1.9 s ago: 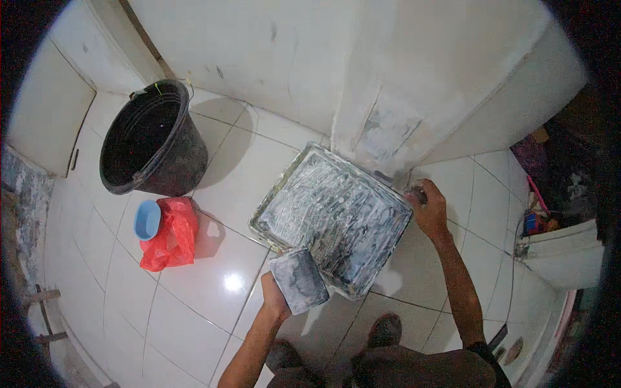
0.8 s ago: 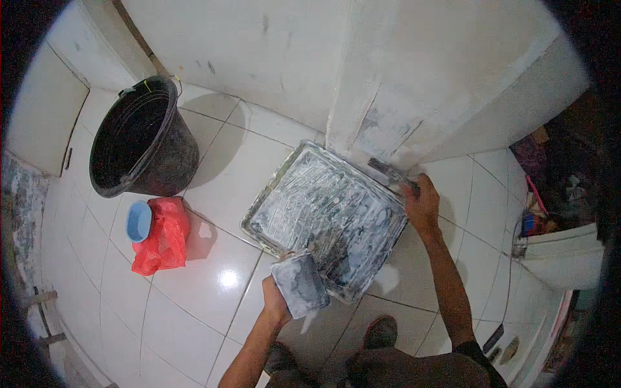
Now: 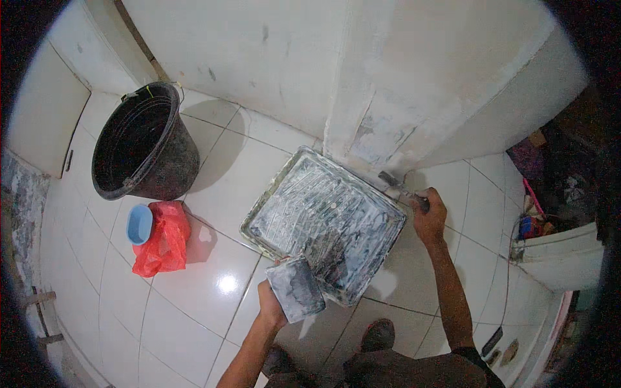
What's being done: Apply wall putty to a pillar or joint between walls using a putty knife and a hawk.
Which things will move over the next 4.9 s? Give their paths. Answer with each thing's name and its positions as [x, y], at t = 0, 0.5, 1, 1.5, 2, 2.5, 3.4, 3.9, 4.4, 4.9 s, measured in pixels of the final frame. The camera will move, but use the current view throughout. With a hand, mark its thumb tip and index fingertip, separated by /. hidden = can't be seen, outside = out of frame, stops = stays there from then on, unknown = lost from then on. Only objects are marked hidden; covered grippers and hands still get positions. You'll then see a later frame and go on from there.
putty knife with dark handle: [403, 190] [394, 192] [414, 201] [376, 259] [358, 258] [353, 270] [367, 275] [356, 275] [362, 266] [359, 272]
rectangular putty-smeared hawk: [296, 290] [298, 293] [278, 290] [279, 294] [301, 332] [304, 338] [307, 337] [306, 346] stops
left hand: [275, 267]/[299, 261] [281, 271]/[301, 261] [257, 270]/[279, 264] [262, 273]/[280, 272] [294, 307]/[319, 301] [295, 313]/[315, 310] [296, 314]/[313, 313] [289, 326]/[297, 331] [294, 322]/[307, 324] [298, 319]/[312, 321]
right hand: [413, 200]/[423, 188] [403, 202]/[414, 193] [420, 216]/[430, 206] [400, 262]/[393, 250] [379, 250]/[369, 246] [369, 265]/[362, 260] [381, 264]/[388, 261] [359, 272]/[361, 263] [365, 264]/[369, 258] [363, 270]/[366, 266]

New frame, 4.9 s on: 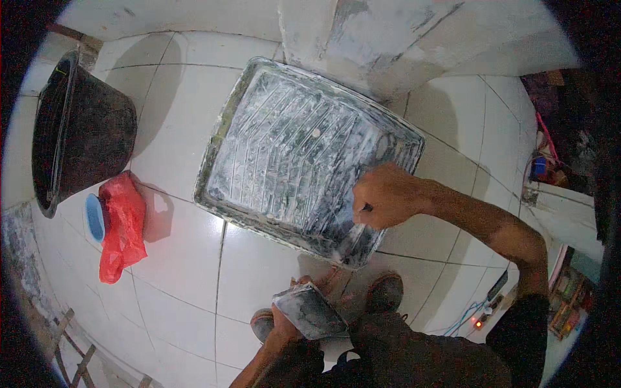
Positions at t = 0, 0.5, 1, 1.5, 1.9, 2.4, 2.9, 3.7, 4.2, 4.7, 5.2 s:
putty knife with dark handle: [363, 221] [377, 258] [358, 267] [364, 263] [350, 258] [363, 261] [337, 246] [334, 249] [354, 227] [334, 215] [340, 224]
rectangular putty-smeared hawk: [310, 311] [295, 306] [293, 307] [292, 307] [295, 305] stops
left hand: [295, 283]/[312, 280] [320, 293]/[310, 275] [325, 291]/[316, 271] [320, 284]/[317, 272] [318, 282]/[319, 273] [307, 278]/[316, 273] [296, 272]/[311, 272] [299, 283]/[309, 258] [277, 271]/[306, 254] [292, 279]/[306, 255] [275, 271]/[303, 255]
right hand: [368, 219]/[371, 211] [399, 271]/[399, 259] [377, 294]/[377, 275] [388, 284]/[385, 267] [372, 281]/[371, 268] [382, 272]/[380, 260] [362, 262]/[360, 255] [351, 269]/[349, 256] [382, 245]/[375, 226] [366, 220]/[342, 208] [365, 217]/[349, 203]

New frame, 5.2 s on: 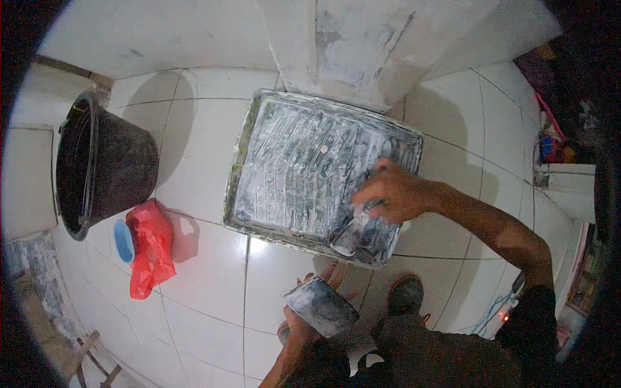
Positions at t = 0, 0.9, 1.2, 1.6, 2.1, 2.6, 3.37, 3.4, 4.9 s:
putty knife with dark handle: [355, 228] [359, 297] [378, 320] [337, 321] [398, 329] [361, 316] [350, 335] [350, 337] [393, 114]
rectangular putty-smeared hawk: [321, 307] [288, 343] [280, 342] [296, 352] [267, 342] [269, 358] outside outside [285, 312]
left hand: [301, 280]/[326, 263] [253, 317]/[279, 310] [239, 315]/[262, 317] [256, 325]/[296, 315] [223, 321]/[245, 317] [214, 333]/[246, 324] [212, 383]/[265, 381] [215, 382]/[267, 379] [248, 298]/[271, 294]
right hand: [377, 219]/[360, 208] [375, 291]/[385, 296] [389, 330]/[391, 310] [352, 321]/[345, 310] [407, 337]/[399, 329] [381, 318]/[377, 318] [368, 334]/[375, 332] [367, 336]/[373, 333] [413, 131]/[406, 111]

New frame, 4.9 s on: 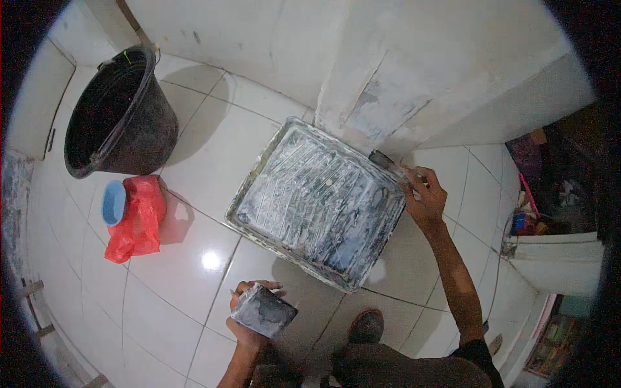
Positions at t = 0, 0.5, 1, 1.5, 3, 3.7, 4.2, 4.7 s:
putty knife with dark handle: [394, 169] [379, 158] [384, 158] [402, 163] [396, 155] [421, 169] [414, 167] [363, 277]
rectangular putty-smeared hawk: [264, 311] [265, 306] [262, 306] [263, 306] [273, 316] [272, 318] [276, 318] [272, 308]
left hand: [232, 290]/[255, 291] [235, 287]/[258, 288] [235, 289]/[254, 288] [233, 286]/[254, 287] [241, 291]/[266, 290] [238, 294]/[267, 294] [245, 296]/[272, 291] [240, 290]/[267, 276]
right hand: [406, 186]/[405, 168] [393, 177]/[388, 159] [397, 179]/[393, 159] [412, 181]/[410, 164] [410, 175]/[407, 160] [430, 188]/[432, 173] [425, 188]/[428, 176] [378, 288]/[364, 286]

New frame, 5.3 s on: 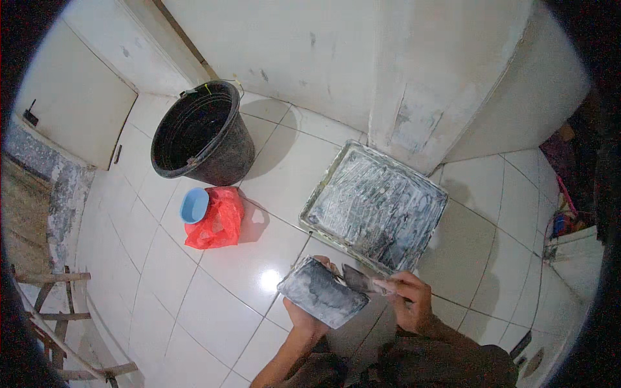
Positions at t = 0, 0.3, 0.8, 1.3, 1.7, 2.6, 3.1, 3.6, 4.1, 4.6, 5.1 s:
putty knife with dark handle: [369, 284] [388, 289] [373, 299] [428, 223] [441, 183] [436, 168] [424, 163] [422, 164] [432, 169] [446, 207] [373, 289]
rectangular putty-smeared hawk: [323, 293] [318, 291] [326, 298] [331, 298] [337, 299] [343, 298] [344, 299] [344, 299] [342, 298] [335, 293] [328, 287]
left hand: [296, 273]/[312, 264] [286, 269]/[308, 263] [294, 272]/[321, 279] [320, 275]/[326, 274] [335, 281]/[336, 277] [317, 275]/[338, 284] [317, 276]/[340, 283] [316, 274]/[338, 285] [317, 274]/[338, 282] [313, 275]/[332, 268] [304, 268]/[319, 266]
right hand: [391, 293]/[381, 283] [409, 289]/[396, 293] [394, 295]/[384, 297] [445, 236]/[434, 230] [454, 200]/[453, 186] [451, 187]/[444, 172] [443, 183]/[435, 167] [440, 185]/[434, 170] [448, 187]/[443, 172] [454, 222]/[450, 215] [394, 298]/[387, 288]

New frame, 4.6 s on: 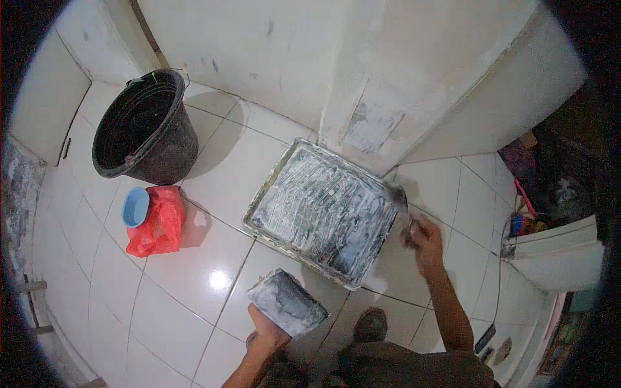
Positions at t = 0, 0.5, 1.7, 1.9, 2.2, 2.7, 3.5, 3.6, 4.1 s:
putty knife with dark handle: [403, 211] [328, 299] [346, 292] [347, 316] [340, 314] [325, 308] [439, 150] stops
rectangular putty-smeared hawk: [287, 304] [279, 299] [275, 311] [268, 308] [266, 307] [273, 315] [281, 312] stops
left hand: [262, 285]/[282, 277] [252, 279]/[268, 276] [243, 284]/[264, 287] [236, 287]/[255, 281] [231, 285]/[256, 283] [242, 290]/[266, 294] [263, 289]/[272, 289] [259, 289]/[273, 289] [249, 290]/[271, 287]
right hand: [411, 227]/[407, 219] [351, 307]/[343, 298] [357, 305]/[353, 300] [359, 321]/[358, 308] [365, 311]/[354, 318] [352, 307]/[343, 307] [449, 175]/[453, 157] [449, 172]/[452, 152] [447, 174]/[452, 152]

